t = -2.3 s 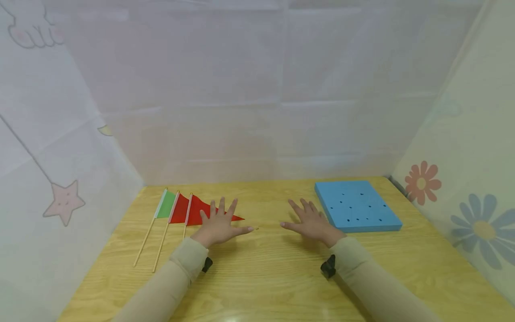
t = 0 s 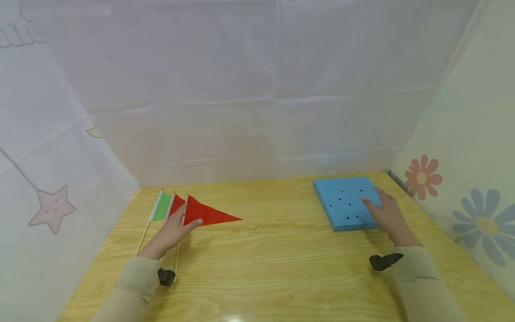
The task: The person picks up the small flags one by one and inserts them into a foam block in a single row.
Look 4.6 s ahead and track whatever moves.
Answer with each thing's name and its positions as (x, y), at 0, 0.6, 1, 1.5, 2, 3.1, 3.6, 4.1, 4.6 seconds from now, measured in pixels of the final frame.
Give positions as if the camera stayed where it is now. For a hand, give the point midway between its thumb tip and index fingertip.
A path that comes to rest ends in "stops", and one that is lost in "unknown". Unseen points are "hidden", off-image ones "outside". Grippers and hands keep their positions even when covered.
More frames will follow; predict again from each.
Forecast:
red triangular flag: (198, 212) (198, 212) (198, 212) (198, 212) (199, 212) hidden (196, 197) (189, 182) (180, 194)
left hand: (198, 211) (191, 218) (189, 224) (187, 230) (183, 229) unknown
right hand: (376, 192) (402, 197) (406, 204) (405, 209) (403, 212) (401, 213) (396, 215) stops

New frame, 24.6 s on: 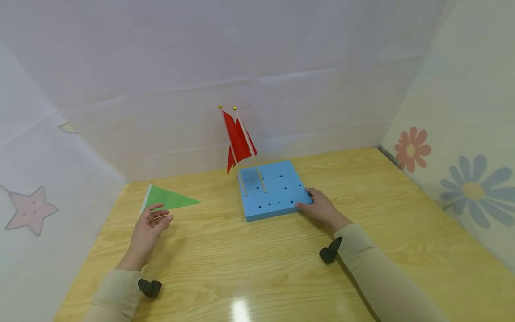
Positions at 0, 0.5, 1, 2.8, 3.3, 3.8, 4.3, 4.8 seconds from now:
green triangular flag: (161, 198) (161, 198) (161, 198) (160, 199) (159, 197) (158, 194) (165, 169) (182, 157)
left hand: (171, 210) (149, 216) (130, 221) (132, 237) unknown

